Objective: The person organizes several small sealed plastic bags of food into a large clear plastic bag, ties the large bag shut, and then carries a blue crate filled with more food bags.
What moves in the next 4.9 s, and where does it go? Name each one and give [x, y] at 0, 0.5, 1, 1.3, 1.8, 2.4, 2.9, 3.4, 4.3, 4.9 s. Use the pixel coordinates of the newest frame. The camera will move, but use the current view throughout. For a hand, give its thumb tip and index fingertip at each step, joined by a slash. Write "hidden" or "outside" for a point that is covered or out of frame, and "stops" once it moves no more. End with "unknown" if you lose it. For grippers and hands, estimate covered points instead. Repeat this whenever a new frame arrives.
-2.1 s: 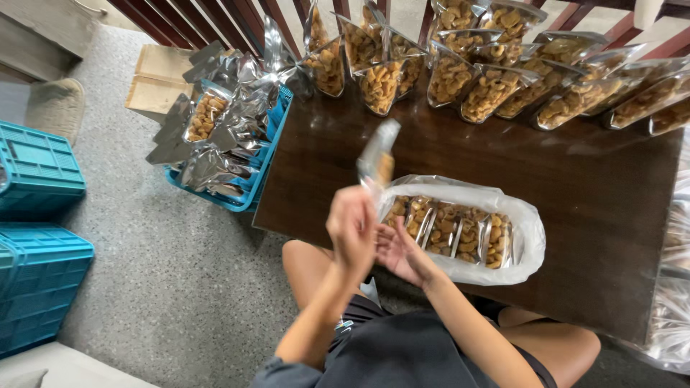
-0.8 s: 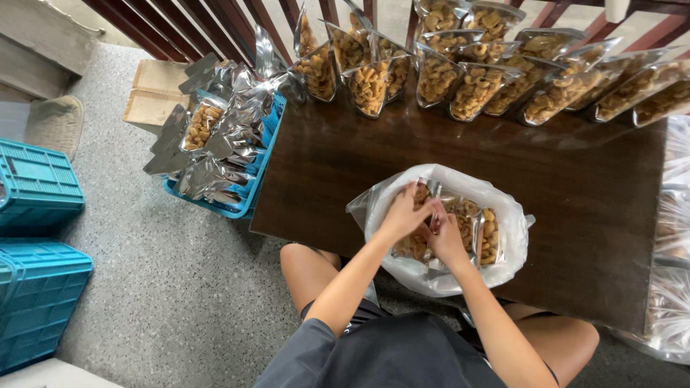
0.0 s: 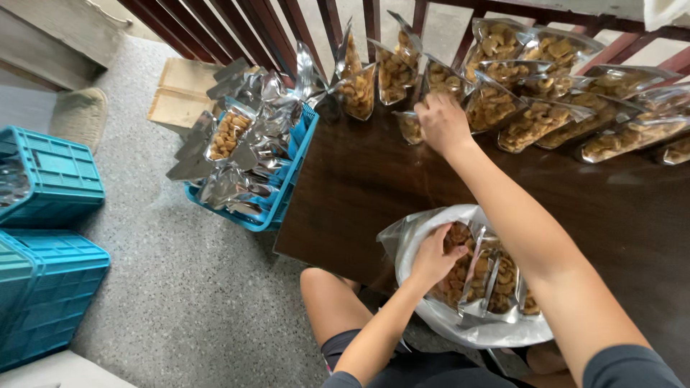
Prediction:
sealed foil snack pouch: [412, 126] [545, 282] [482, 266] [488, 268] stops
sealed foil snack pouch: [358, 93] [358, 93] [358, 93] [358, 93] [358, 93] [357, 117] [543, 277] [636, 354] [516, 273] [532, 280]
left hand: [467, 248]/[450, 222] [462, 246]/[447, 221] [459, 244]/[443, 216] [466, 246]/[447, 218] [397, 183]/[400, 191] [343, 123]/[344, 118] [440, 267]/[437, 269] [510, 321]/[510, 304] [482, 294]/[507, 279] [303, 127]/[283, 122]
right hand: [423, 119]/[422, 105] [576, 328]/[576, 311] [464, 323]/[494, 303] [478, 324]/[521, 302] [494, 302]/[540, 280] [426, 245]/[426, 233] [526, 301]/[492, 256] [620, 373]/outside [514, 280]/[533, 256] [485, 241]/[492, 221]

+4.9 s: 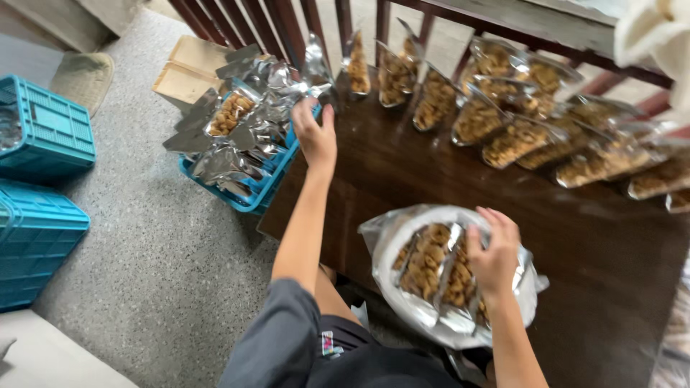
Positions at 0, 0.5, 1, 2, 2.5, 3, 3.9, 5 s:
sealed foil snack pouch: [336, 92] [329, 83] [418, 260] [418, 243] [417, 242] [410, 250] stops
sealed foil snack pouch: [357, 67] [357, 67] [357, 67] [357, 67] [357, 67] [363, 66] [607, 353] [538, 297]
left hand: [330, 107]/[313, 100] [325, 106]/[320, 111] [421, 321]/[424, 319] [413, 205]/[409, 204] [419, 187]/[418, 187] [353, 56]/[349, 61] [513, 347]/[515, 336] [515, 234]/[518, 234]
right hand: [472, 227]/[481, 211] [370, 166]/[362, 164] [440, 271]/[430, 243] [404, 263]/[436, 230] [407, 247]/[436, 218] [435, 236]/[446, 223] [605, 377]/[607, 352] [545, 314]/[558, 294]

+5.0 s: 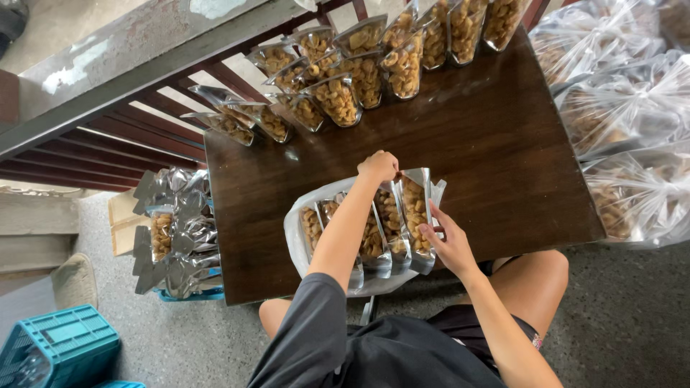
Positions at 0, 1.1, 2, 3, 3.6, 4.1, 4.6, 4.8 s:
sealed foil snack pouch: [270, 122] [270, 122] [270, 122] [310, 216] [342, 247] [334, 240] stops
left hand: [392, 174]/[396, 172] [426, 250]/[421, 209] [295, 181]/[296, 177] [280, 200]/[263, 197] [307, 293]/[284, 261] [265, 221]/[256, 212] [217, 110]/[227, 123] [213, 116]/[225, 125]
right hand: [421, 227]/[431, 202] [430, 210]/[435, 199] [391, 213]/[406, 194] [295, 264]/[297, 222] [338, 263]/[345, 228] [319, 234]/[331, 206] [244, 159]/[239, 152] [261, 163]/[255, 149]

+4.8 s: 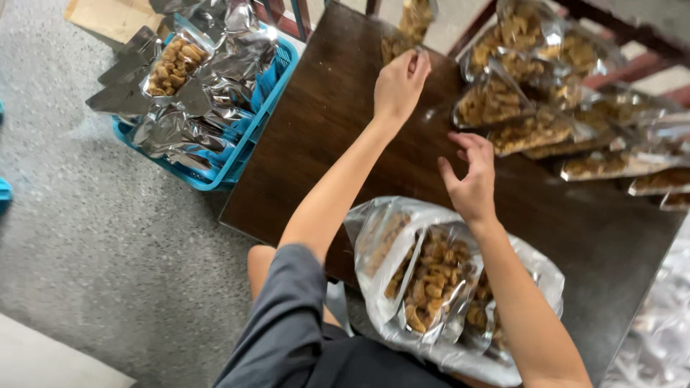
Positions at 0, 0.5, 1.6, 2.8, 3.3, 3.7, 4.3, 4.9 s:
sealed foil snack pouch: [397, 52] [586, 352] [488, 309] stops
sealed foil snack pouch: [416, 18] [416, 18] [416, 18] [599, 375] [535, 319] [522, 331] stops
sealed foil snack pouch: [487, 102] [487, 102] [487, 102] [487, 102] [487, 102] [487, 102] [496, 110] [486, 186]
left hand: [425, 50]/[421, 67] outside [461, 214]/[462, 196] outside/[567, 322] [490, 339]/[505, 309] [487, 335]/[503, 305] [503, 138]/[539, 111] [532, 171]/[555, 173]
right hand: [440, 158]/[448, 138] [512, 359]/[542, 344] [529, 194]/[536, 187] outside/[620, 385] [498, 344]/[539, 328] [509, 365]/[563, 346] [545, 157]/[563, 139] [517, 211]/[570, 187]

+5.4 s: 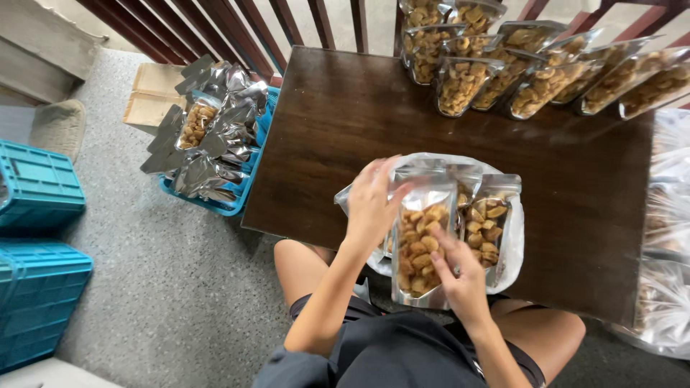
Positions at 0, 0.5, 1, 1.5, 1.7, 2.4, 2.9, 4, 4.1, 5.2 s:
large translucent plastic bag: [437, 224] [436, 231] [432, 228] [435, 224] [435, 228] [433, 224] [433, 224] [453, 224] [456, 226] [445, 228]
sealed foil snack pouch: [423, 239] [386, 229] [383, 218] [377, 220] stops
sealed foil snack pouch: [463, 86] [463, 86] [463, 86] [463, 86] [463, 86] [573, 273] [573, 295] [503, 236] stops
left hand: [409, 186]/[394, 159] [363, 229]/[359, 229] [363, 231]/[361, 232] [368, 215]/[355, 201] [373, 200]/[363, 185] [587, 279]/[579, 209] [537, 253]/[526, 244] [516, 172]/[519, 168] [527, 171]/[528, 169] [492, 300]/[530, 254]
right hand: [435, 255]/[435, 229] [390, 228]/[390, 208] [368, 238]/[390, 213] [460, 124]/[466, 106] [495, 75]/[499, 52] [681, 248]/outside [595, 340]/[632, 314] [527, 280]/[547, 255] [524, 279]/[543, 253] [529, 270]/[547, 276]

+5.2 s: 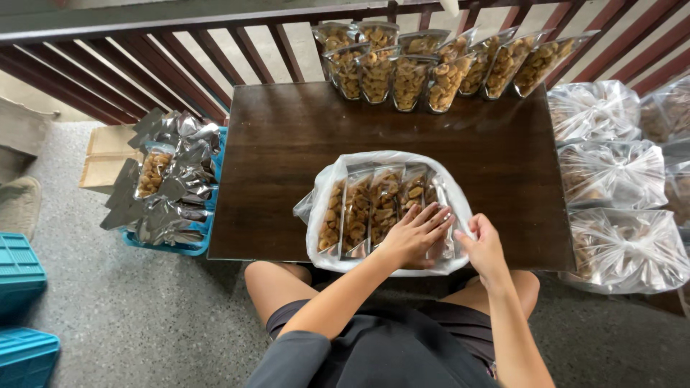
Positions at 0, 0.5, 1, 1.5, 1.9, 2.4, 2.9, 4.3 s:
sealed foil snack pouch: [438, 216] [435, 206] [425, 205] [423, 205] [423, 206] [424, 204] [429, 213] [420, 207]
left hand: [432, 264]/[451, 216] [430, 260]/[449, 217] [416, 245]/[430, 213] [428, 229]/[433, 211] [422, 249]/[432, 238] [388, 264]/[398, 213] [398, 260]/[397, 223] [432, 245]/[432, 213]
right hand: [456, 231]/[470, 232] [467, 223]/[475, 221] [458, 221]/[462, 225] [446, 221]/[454, 222] [468, 214]/[473, 216] [418, 217]/[426, 202] [434, 211]/[437, 214] [454, 216]/[458, 221]

